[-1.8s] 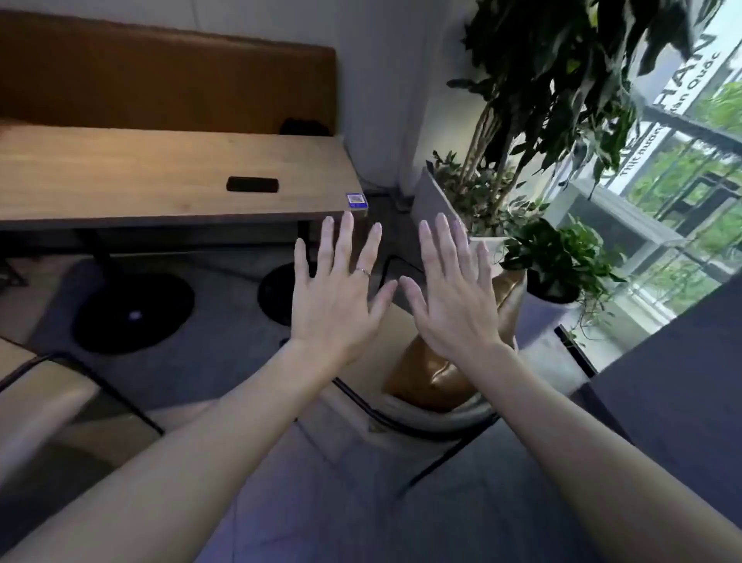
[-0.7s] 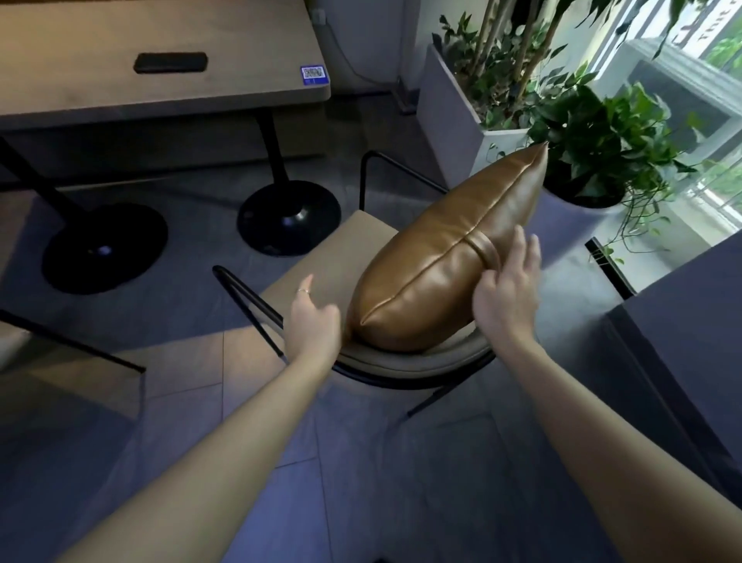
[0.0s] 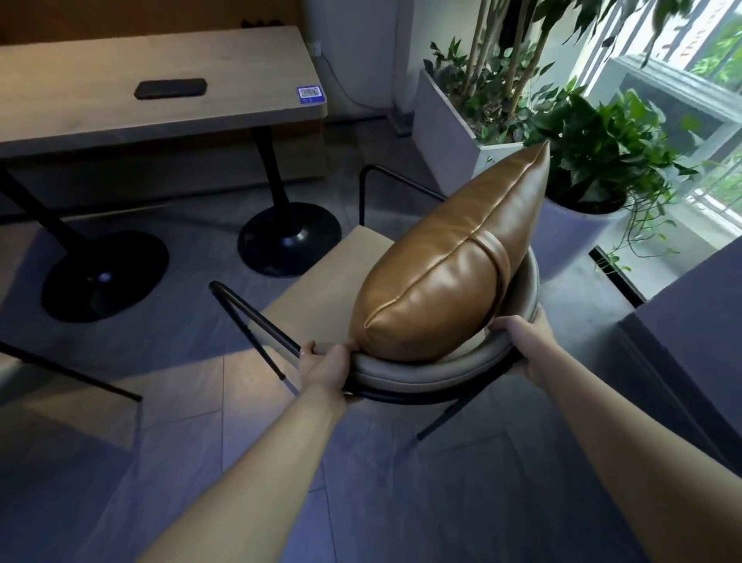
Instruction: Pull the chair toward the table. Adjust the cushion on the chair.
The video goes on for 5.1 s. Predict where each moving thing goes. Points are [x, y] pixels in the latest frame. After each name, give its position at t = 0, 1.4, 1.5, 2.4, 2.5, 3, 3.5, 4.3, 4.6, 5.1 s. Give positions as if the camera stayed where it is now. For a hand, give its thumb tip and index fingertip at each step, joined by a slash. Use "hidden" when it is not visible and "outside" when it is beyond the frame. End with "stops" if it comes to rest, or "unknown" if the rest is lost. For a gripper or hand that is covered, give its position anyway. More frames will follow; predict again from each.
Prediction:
grey armchair with black metal frame: [383, 331] [276, 355] [277, 356] [282, 335] [278, 329] [259, 290] [243, 263] [243, 256] stops
brown leather cushion with strap: [450, 265] [224, 289] [225, 290] [231, 256] [227, 249] [205, 209] [191, 178] [202, 178] [185, 149] [205, 152]
left hand: [359, 347]/[318, 341] [123, 321]/[144, 304] [148, 349]/[154, 309] [169, 318]/[168, 282] [164, 310]/[164, 275] [146, 256]/[152, 235] [134, 220]/[143, 203] [165, 144]/[147, 86] [284, 176]/[272, 118] [307, 175]/[292, 136]
right hand: [491, 329]/[512, 306] [299, 350]/[368, 337] [310, 349]/[374, 333] [332, 316]/[349, 297] [325, 309]/[348, 291] [292, 268]/[331, 260] [272, 238]/[318, 234] [260, 227]/[322, 230] [291, 224]/[346, 218] [303, 213]/[334, 203]

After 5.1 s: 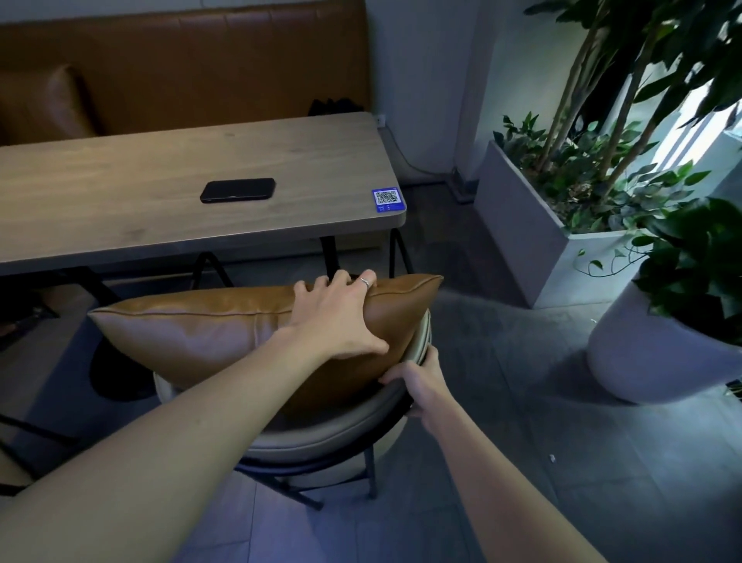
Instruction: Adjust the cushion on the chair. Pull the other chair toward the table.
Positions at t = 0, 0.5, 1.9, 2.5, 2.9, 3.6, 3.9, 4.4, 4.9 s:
grey armchair with black metal frame: [301, 412] [298, 420] [291, 422] [284, 412] [285, 413] [291, 413] [300, 393] stops
brown leather cushion with strap: [267, 342] [265, 343] [258, 350] [256, 345] [256, 341] [262, 338] [253, 350] stops
left hand: [392, 343]/[373, 279] [413, 327]/[401, 273] [406, 336]/[392, 274] [323, 492]/[325, 451] [309, 482]/[334, 419] [339, 420]/[340, 380] [296, 363]/[295, 335] unknown
right hand: [380, 379]/[414, 345] [392, 371]/[414, 342] [381, 375]/[420, 351] [380, 375]/[425, 364] [382, 378]/[416, 370] [372, 385]/[415, 368] [365, 372]/[381, 366] unknown

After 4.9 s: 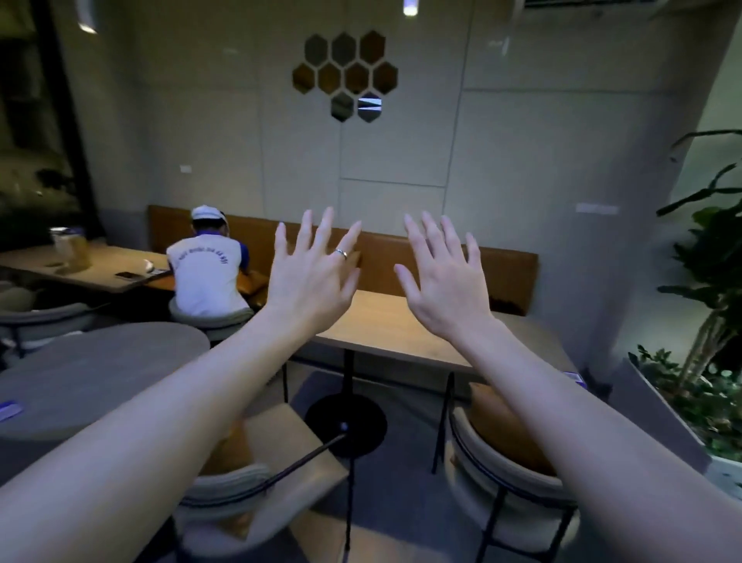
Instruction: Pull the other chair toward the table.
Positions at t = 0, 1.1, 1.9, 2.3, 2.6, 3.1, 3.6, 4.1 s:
grey armchair with black metal frame: [255, 482] [255, 482] [255, 482] [255, 482] [251, 499] [251, 499] [266, 489] [289, 471]
tan leather cushion: [230, 462] [230, 462] [230, 462] [230, 462] [230, 462] [233, 432] [256, 426] [287, 414]
left hand: [362, 263]/[357, 215] [161, 303]/[158, 278] [191, 394]/[208, 377] [181, 404]/[199, 383] [158, 424]/[161, 403] [164, 428]/[168, 405] [192, 416]/[189, 397] [231, 398]/[228, 387]
right hand: [398, 262]/[410, 219] [177, 302]/[192, 276] [175, 420]/[211, 395] [178, 438]/[209, 410] [166, 462]/[195, 437] [172, 459]/[205, 495] [210, 455]/[242, 476] [259, 444]/[282, 455]

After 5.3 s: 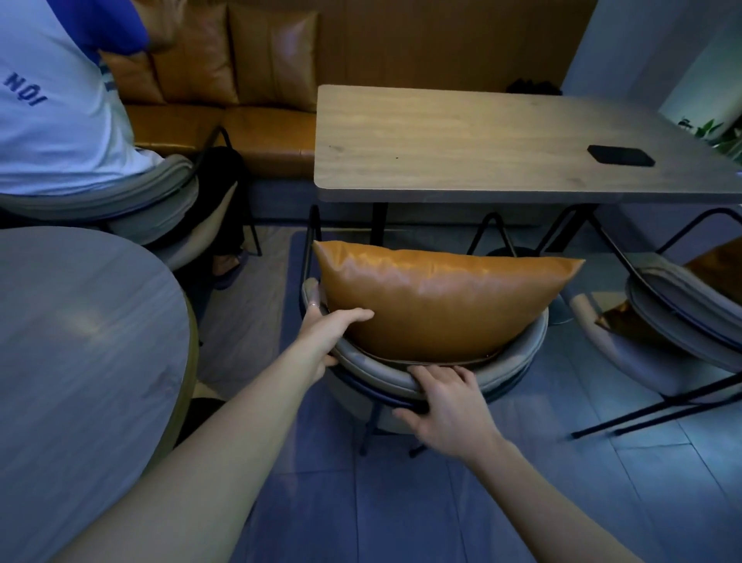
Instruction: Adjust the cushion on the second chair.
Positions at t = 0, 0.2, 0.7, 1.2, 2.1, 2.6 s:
left hand: [373, 308]/[324, 284] [377, 292]/[334, 289] [380, 288]/[341, 282] [389, 291]/[346, 284] [384, 292]/[349, 287] [355, 314]/[343, 318]
right hand: [397, 406]/[409, 371] [389, 400]/[388, 361] [396, 394]/[396, 364] [385, 378]/[409, 376] [386, 380]/[407, 374] [390, 324]/[406, 321]

